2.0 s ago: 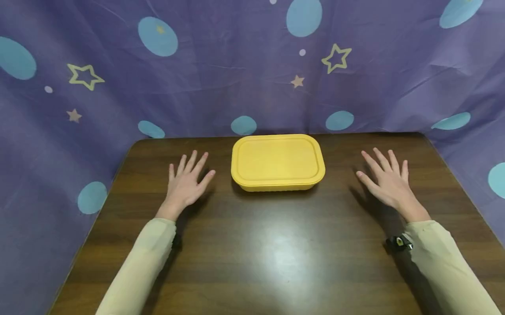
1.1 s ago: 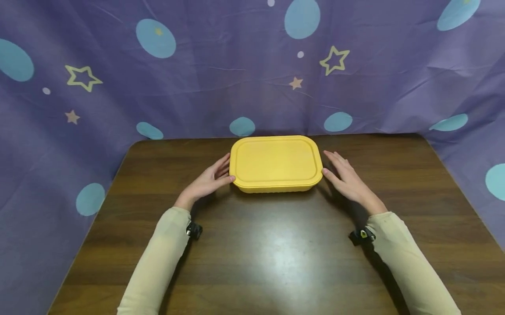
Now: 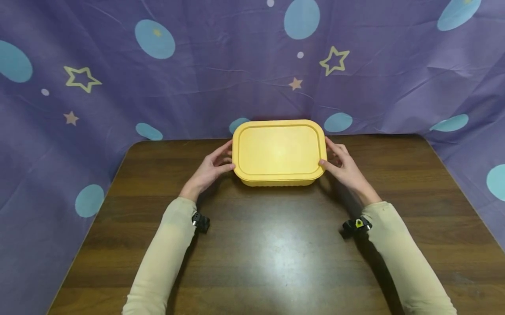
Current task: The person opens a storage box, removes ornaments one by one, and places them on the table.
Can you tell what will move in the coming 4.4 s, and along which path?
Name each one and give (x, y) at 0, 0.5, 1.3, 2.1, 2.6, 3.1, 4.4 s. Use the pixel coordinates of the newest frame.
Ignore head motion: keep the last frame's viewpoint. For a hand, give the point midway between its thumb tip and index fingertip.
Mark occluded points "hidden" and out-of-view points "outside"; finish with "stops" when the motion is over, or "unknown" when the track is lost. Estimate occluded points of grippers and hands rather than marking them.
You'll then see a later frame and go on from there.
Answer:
yellow plastic lid: (279, 150) (277, 149) (275, 189) (276, 220) (276, 219) stops
left hand: (228, 153) (224, 152) (219, 183) (220, 207) (223, 209) (226, 205) (237, 147)
right hand: (317, 150) (316, 150) (317, 186) (319, 214) (315, 214) (315, 210) (325, 167)

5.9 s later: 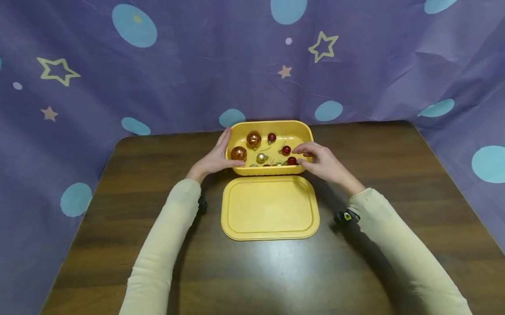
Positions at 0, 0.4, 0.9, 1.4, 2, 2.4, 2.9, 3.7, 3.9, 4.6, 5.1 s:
large copper ball ornament: (253, 139) (253, 139) (253, 139) (253, 139) (254, 141) (254, 145) (258, 140) (287, 129) (297, 127) (325, 133) (329, 145)
right hand: (290, 157) (284, 154) (267, 148) (251, 137) (243, 137) (246, 144) (252, 138) (282, 128) (293, 126) (321, 132) (326, 144)

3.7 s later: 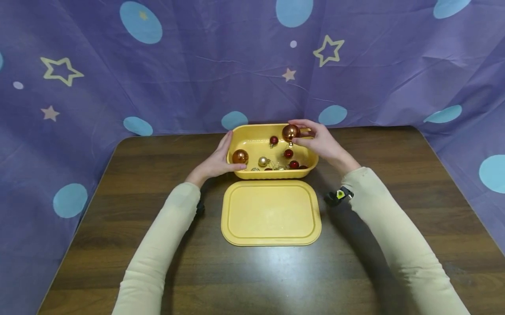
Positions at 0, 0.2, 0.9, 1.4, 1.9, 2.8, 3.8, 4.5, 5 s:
large copper ball ornament: (290, 133) (301, 131) (329, 137) (333, 150) (332, 156) (328, 159) stops
right hand: (285, 131) (296, 129) (325, 136) (329, 148) (329, 153) (329, 160) (312, 144) (277, 151) (258, 157)

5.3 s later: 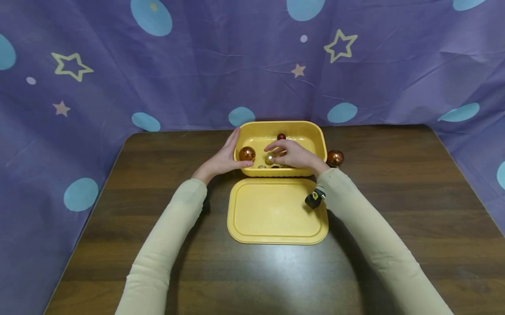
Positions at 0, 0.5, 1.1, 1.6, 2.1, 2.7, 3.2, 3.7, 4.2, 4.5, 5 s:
small gold ball ornament: (270, 159) (270, 158) (271, 149) (280, 144) (295, 141) (323, 133) (340, 139) (347, 154) (350, 160) stops
right hand: (263, 156) (263, 158) (265, 148) (273, 144) (290, 140) (318, 131) (335, 137) (341, 152) (344, 157) stops

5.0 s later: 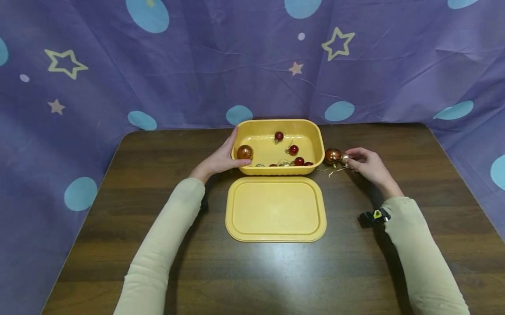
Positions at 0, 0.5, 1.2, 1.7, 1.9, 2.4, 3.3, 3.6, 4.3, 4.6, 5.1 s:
small red ball ornament: (294, 150) (294, 150) (294, 150) (294, 150) (294, 150) (294, 150) (287, 152) (284, 154) (281, 149) (282, 147) (292, 144)
right hand: (340, 157) (347, 149) (325, 142) (304, 145) (297, 145) (288, 146) (278, 151) (278, 154) (275, 149) (276, 147) (284, 144)

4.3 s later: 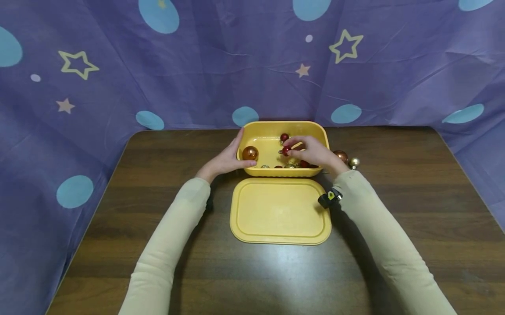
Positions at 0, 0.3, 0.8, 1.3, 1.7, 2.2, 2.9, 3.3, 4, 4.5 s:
small red ball ornament: (286, 151) (288, 149) (298, 145) (312, 144) (325, 144) (340, 151) (357, 159) (366, 160) (360, 162) (360, 162)
right hand: (280, 150) (282, 148) (290, 145) (303, 144) (316, 143) (331, 151) (352, 157) (362, 160) (355, 160) (356, 158)

